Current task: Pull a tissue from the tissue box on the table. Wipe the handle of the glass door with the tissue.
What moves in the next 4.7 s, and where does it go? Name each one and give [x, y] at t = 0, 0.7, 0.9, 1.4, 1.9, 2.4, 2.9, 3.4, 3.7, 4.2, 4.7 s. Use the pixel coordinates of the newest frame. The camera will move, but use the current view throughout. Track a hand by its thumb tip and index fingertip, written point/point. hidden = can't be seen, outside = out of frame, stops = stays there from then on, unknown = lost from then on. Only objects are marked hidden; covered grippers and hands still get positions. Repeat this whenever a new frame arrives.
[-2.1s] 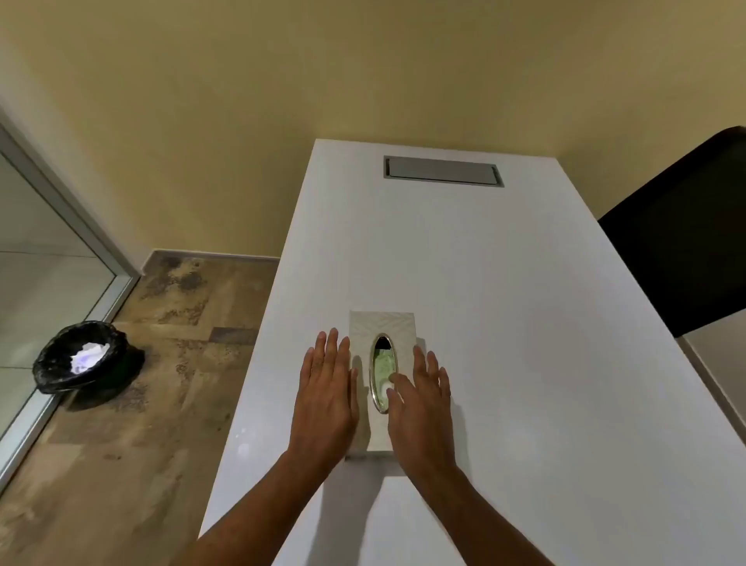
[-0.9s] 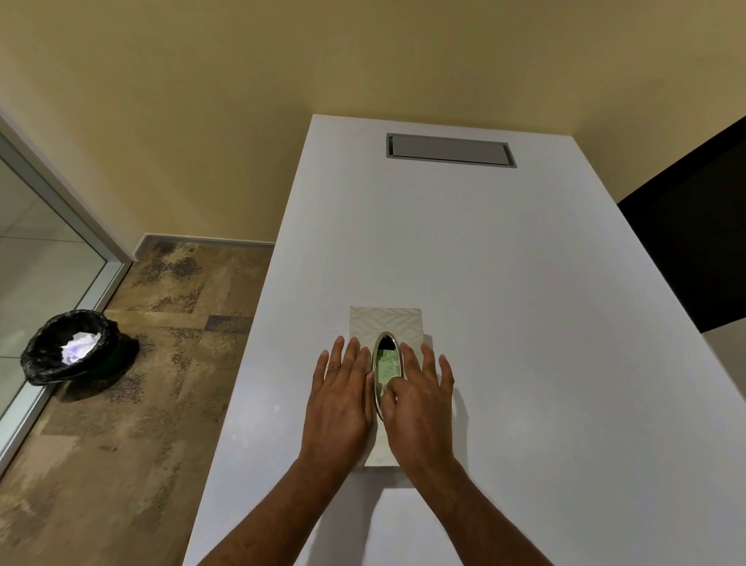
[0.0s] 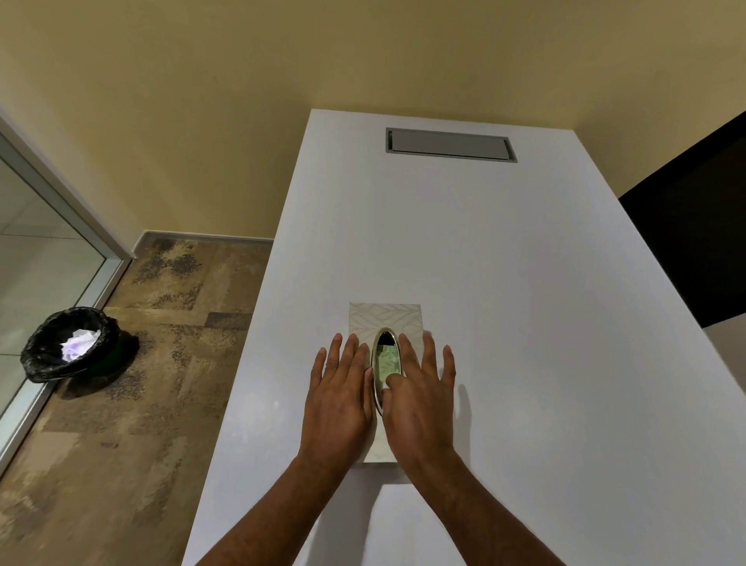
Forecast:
white tissue: hidden hidden hidden [390, 392] [389, 391] [394, 375] [415, 351] [296, 309] outside hidden hidden
left hand: [373, 371]/[366, 342] [372, 372]/[365, 345] [373, 373]/[366, 346] [373, 370]/[366, 345] [373, 373]/[367, 348] [372, 373]/[367, 344] [376, 364]/[366, 325] [84, 386]/[191, 266] unknown
right hand: [375, 390]/[388, 371] [387, 388]/[387, 398] [389, 389]/[393, 400] [392, 395]/[400, 384] [395, 391]/[395, 383] [418, 365]/[412, 370] [444, 352]/[432, 347] [333, 298]/[323, 299] outside unknown

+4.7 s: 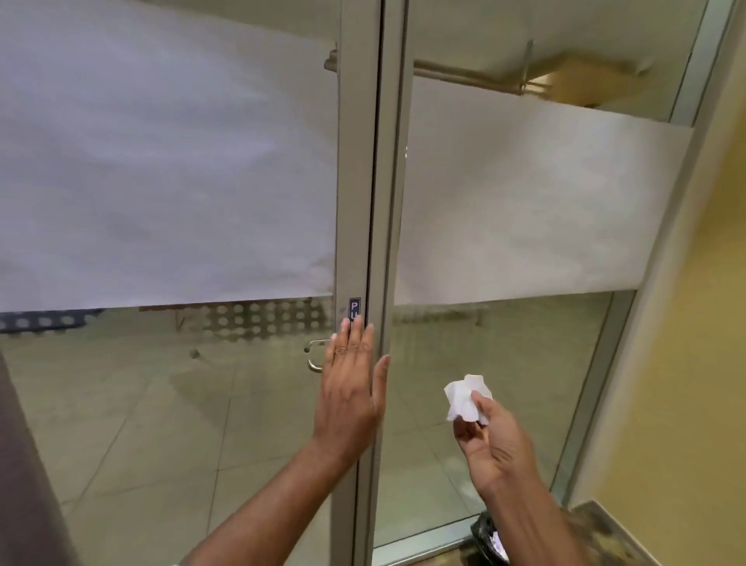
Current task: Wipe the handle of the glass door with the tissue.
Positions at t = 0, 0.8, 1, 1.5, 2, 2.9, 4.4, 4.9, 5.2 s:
white tissue: [466, 398] [411, 346] [397, 343] [388, 328] [366, 308] [341, 309] [342, 315] [340, 315] [342, 308]
left hand: [382, 358]/[368, 322] [345, 300]/[332, 278] [341, 295]/[330, 273] [341, 281]/[329, 259] [330, 276]/[319, 255] stops
right hand: [466, 397]/[464, 389] [405, 348]/[401, 338] [394, 342]/[393, 334] [387, 325]/[388, 320] [376, 307]/[372, 299] [343, 311]/[342, 302] [352, 336]/[340, 312] [350, 320]/[343, 310] [349, 310]/[348, 298]

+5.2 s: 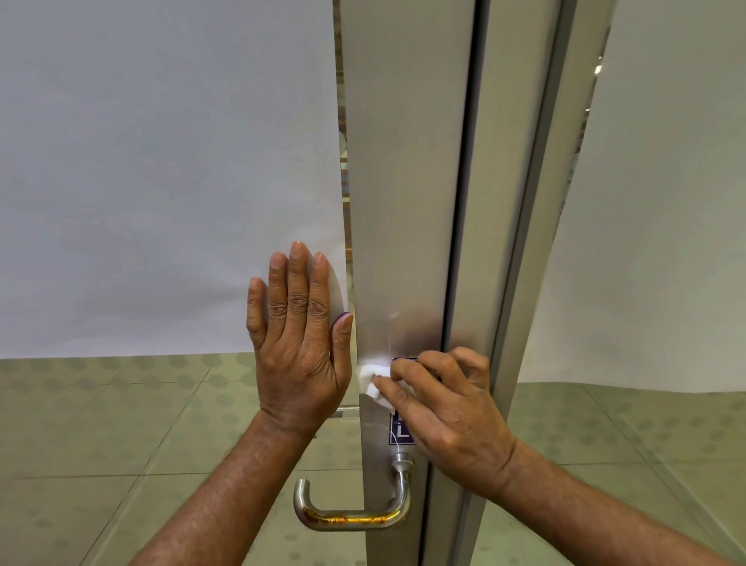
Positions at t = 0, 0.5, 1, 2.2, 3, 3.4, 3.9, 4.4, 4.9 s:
white tissue: [375, 384] [369, 424] [376, 370] [365, 397] [375, 372] [362, 390] [371, 375] [381, 376] [372, 399]
right hand: [396, 385]/[392, 361] [370, 435]/[374, 407] [384, 385]/[373, 369] [377, 481]/[364, 410] [381, 462]/[375, 381] [371, 485]/[365, 405] [364, 476]/[364, 390] [382, 473]/[382, 387] [377, 491]/[370, 412]

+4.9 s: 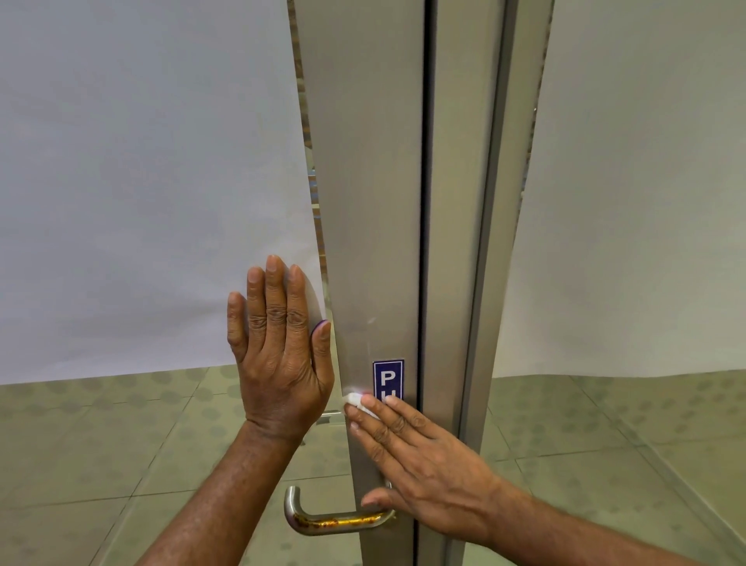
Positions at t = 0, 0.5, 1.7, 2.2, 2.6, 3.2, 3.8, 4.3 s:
white tissue: [357, 403] [385, 446] hidden [293, 497] [323, 527] [292, 505] [382, 497] [399, 532]
right hand: [365, 492]/[355, 415] [380, 522]/[379, 440] [321, 536]/[301, 515] outside/[295, 540] [325, 537]/[306, 500] [287, 518]/[287, 490] [418, 535]/[371, 482] [376, 549]/[397, 511]

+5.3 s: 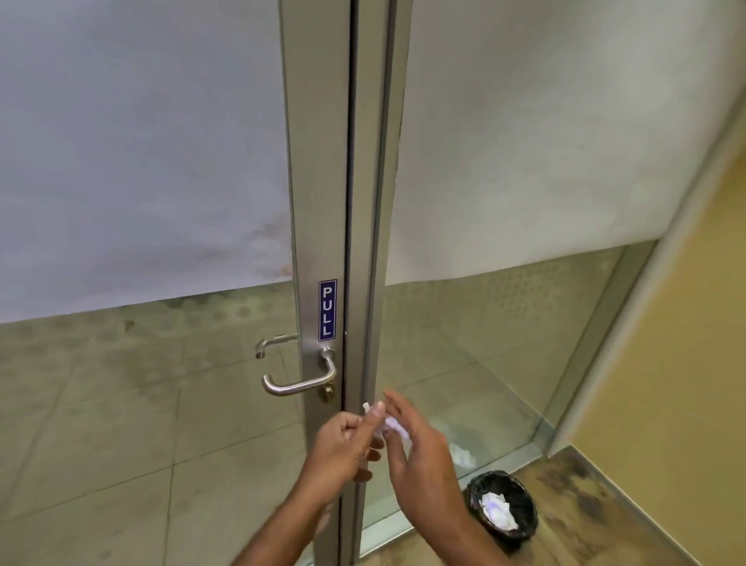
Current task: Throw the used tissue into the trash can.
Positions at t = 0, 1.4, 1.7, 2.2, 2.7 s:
white tissue: [388, 424] [611, 453] [581, 459] [561, 471] [538, 487]
left hand: [382, 404]/[380, 432] [625, 460]/[617, 479] [583, 460]/[571, 475] [552, 469]/[558, 478] [525, 490]/[523, 490]
right hand: [388, 430]/[384, 387] [608, 470]/[606, 459] [580, 470]/[580, 468] [559, 478]/[560, 479] [538, 495]/[539, 493]

